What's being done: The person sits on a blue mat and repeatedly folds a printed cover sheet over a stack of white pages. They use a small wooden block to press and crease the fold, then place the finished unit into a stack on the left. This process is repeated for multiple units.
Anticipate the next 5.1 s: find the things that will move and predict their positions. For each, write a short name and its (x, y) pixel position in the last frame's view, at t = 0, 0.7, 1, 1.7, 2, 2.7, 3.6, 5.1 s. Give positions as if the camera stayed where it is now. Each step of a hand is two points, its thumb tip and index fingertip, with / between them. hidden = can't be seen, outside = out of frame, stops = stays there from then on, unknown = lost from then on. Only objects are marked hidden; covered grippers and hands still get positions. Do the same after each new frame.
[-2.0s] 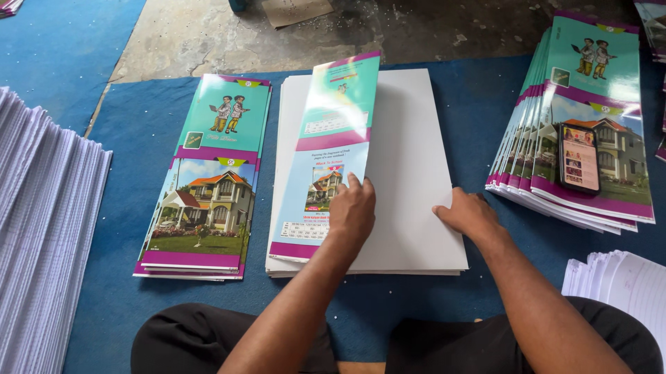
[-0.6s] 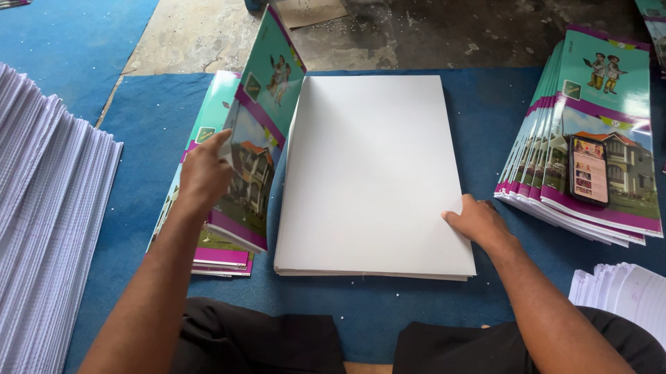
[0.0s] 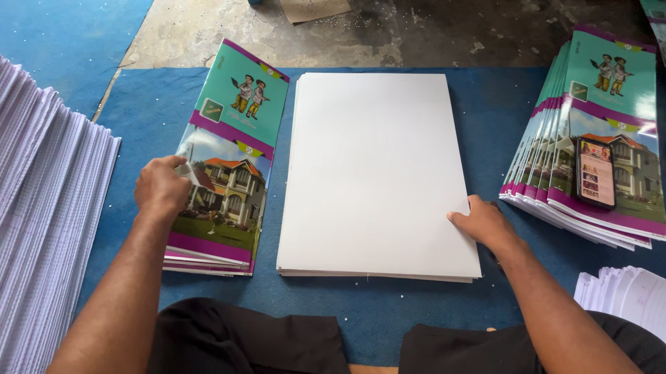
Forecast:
teal and magenta printed cover sheet: (377, 168) (377, 168) (377, 168) (379, 165) (382, 162) (383, 165) (399, 167) (390, 149)
left hand: (178, 181)/(184, 158) (184, 193)/(180, 175) (254, 199)/(252, 187) (265, 215)/(258, 193) (264, 210)/(258, 199) (293, 214)/(296, 214) (335, 224)/(322, 202) (349, 172)/(352, 191)
right hand: (450, 217)/(470, 204) (453, 214)/(473, 206) (450, 213)/(474, 200) (457, 207)/(472, 195) (462, 195)/(467, 188) (462, 199)/(464, 191) (507, 173)/(506, 164) (378, 201)/(373, 175)

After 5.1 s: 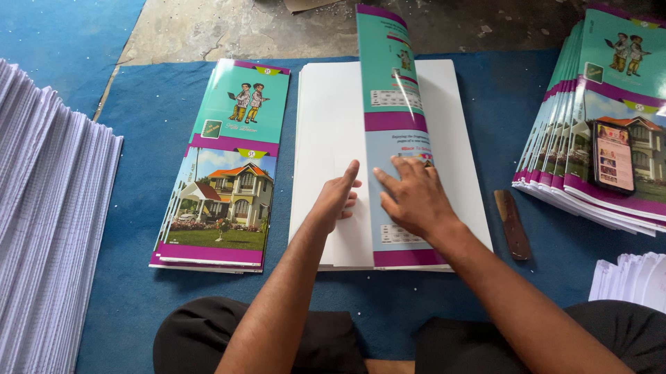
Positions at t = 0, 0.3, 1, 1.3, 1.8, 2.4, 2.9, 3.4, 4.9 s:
teal and magenta printed cover sheet: (395, 140) (386, 142) (377, 145) stops
left hand: (354, 166)/(357, 185) (360, 175)/(359, 182) (344, 174)/(348, 183) (343, 174)/(346, 181) (345, 186)/(326, 177) (343, 187)/(328, 178) (350, 184)/(352, 174) (357, 188)/(366, 153) (363, 184)/(363, 155)
right hand: (384, 195)/(379, 168) (371, 194)/(369, 173) (379, 166)/(391, 136) (378, 167)/(390, 139) (371, 173)/(383, 143) (369, 174)/(383, 145) (369, 173)/(382, 143) (378, 160)/(382, 127) (424, 160)/(426, 143)

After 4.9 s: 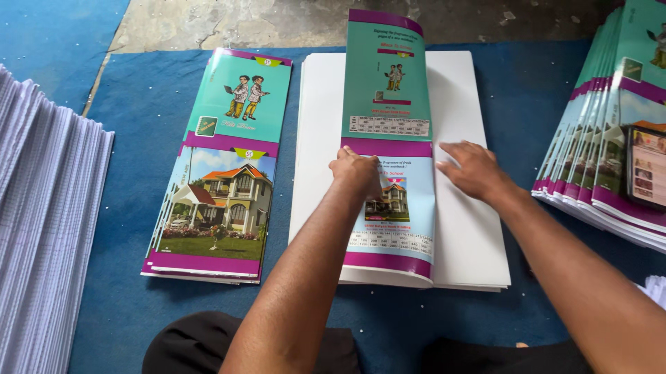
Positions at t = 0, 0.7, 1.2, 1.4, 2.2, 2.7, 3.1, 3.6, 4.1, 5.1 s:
small dark wooden block: hidden (534, 241) (534, 242) (531, 241) (452, 183) (425, 185) (419, 137) (421, 92) (425, 52) (425, 70)
left hand: (373, 190)/(373, 157) (385, 205)/(375, 154) (380, 207)/(371, 158) (378, 207)/(371, 158) (378, 204)/(372, 158) (376, 206)/(369, 161) (374, 197)/(369, 160) stops
right hand: (440, 164)/(443, 144) (522, 221)/(529, 214) (526, 232)/(531, 222) (521, 236)/(527, 228) (455, 181)/(443, 171) (439, 192)/(414, 175) (430, 146)/(413, 130) (430, 107)/(420, 84) (432, 72)/(436, 48) (429, 89)/(430, 66)

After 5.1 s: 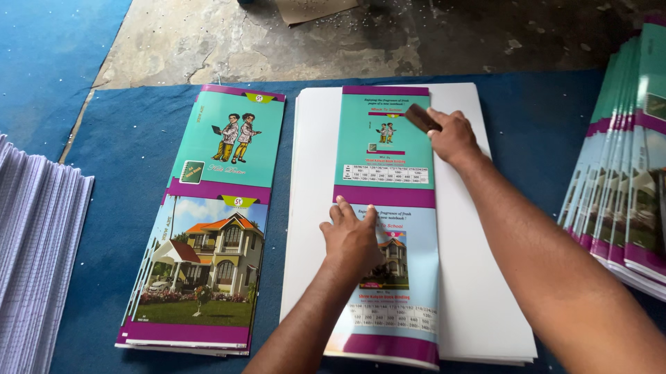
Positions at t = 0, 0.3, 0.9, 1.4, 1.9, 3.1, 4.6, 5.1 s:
teal and magenta printed cover sheet: (386, 203) (384, 206) (389, 208) (384, 202) (385, 203) (387, 210) (370, 208) (357, 196)
small dark wooden block: (427, 122) (426, 155) (432, 196) (436, 196) (434, 230) (445, 332) (559, 323) hidden
left hand: (379, 258)/(369, 206) (378, 265)/(370, 207) (385, 267)/(373, 209) (385, 256)/(371, 201) (384, 251)/(369, 203) (386, 245)/(367, 201) (405, 252)/(408, 214) (363, 241)/(360, 198)
right hand: (431, 134)/(431, 109) (432, 164)/(425, 139) (437, 203)/(425, 178) (442, 203)/(431, 179) (439, 235)/(424, 209) (466, 328)/(427, 315) (524, 269)/(537, 255) (502, 271)/(514, 260)

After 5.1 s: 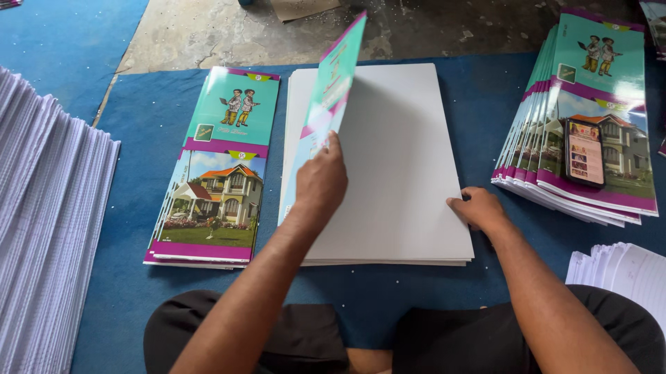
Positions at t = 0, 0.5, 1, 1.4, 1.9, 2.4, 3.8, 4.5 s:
teal and magenta printed cover sheet: (324, 125) (278, 126) (239, 135) (222, 150) (221, 154) stops
left hand: (331, 163)/(327, 130) (254, 138)/(247, 116) (189, 164)/(187, 139) (169, 178)/(168, 157) (177, 194)/(168, 177) (224, 190)/(212, 175) (302, 195)/(290, 176) (323, 197)/(311, 177)
right hand: (447, 201)/(459, 196) (448, 203)/(461, 196) (447, 203)/(457, 197) (446, 200)/(457, 195) (447, 196)/(465, 191) (439, 198)/(462, 190) (458, 183)/(469, 164) (456, 152)/(460, 142)

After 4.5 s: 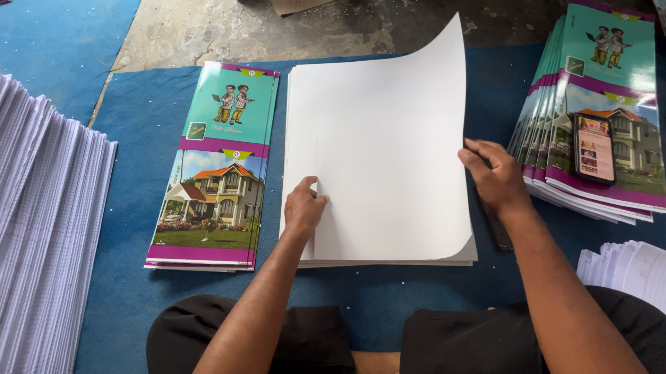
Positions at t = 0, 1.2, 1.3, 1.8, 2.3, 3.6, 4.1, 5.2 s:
teal and magenta printed cover sheet: (380, 158) (400, 142) (394, 142) (373, 138) (366, 137) (370, 148) (370, 148) (365, 154)
left hand: (326, 198)/(314, 178) (333, 186)/(341, 186) (332, 182)/(340, 185) (344, 170)/(347, 179) (331, 173)/(334, 177) (324, 184)/(314, 174) (318, 181)/(314, 172) (345, 188)/(351, 162)
right hand: (463, 152)/(467, 142) (386, 193)/(383, 167) (378, 196)/(376, 171) (350, 198)/(346, 174) (361, 145)/(373, 113) (354, 161)/(369, 129) (354, 162)/(368, 131) (360, 158)/(371, 125)

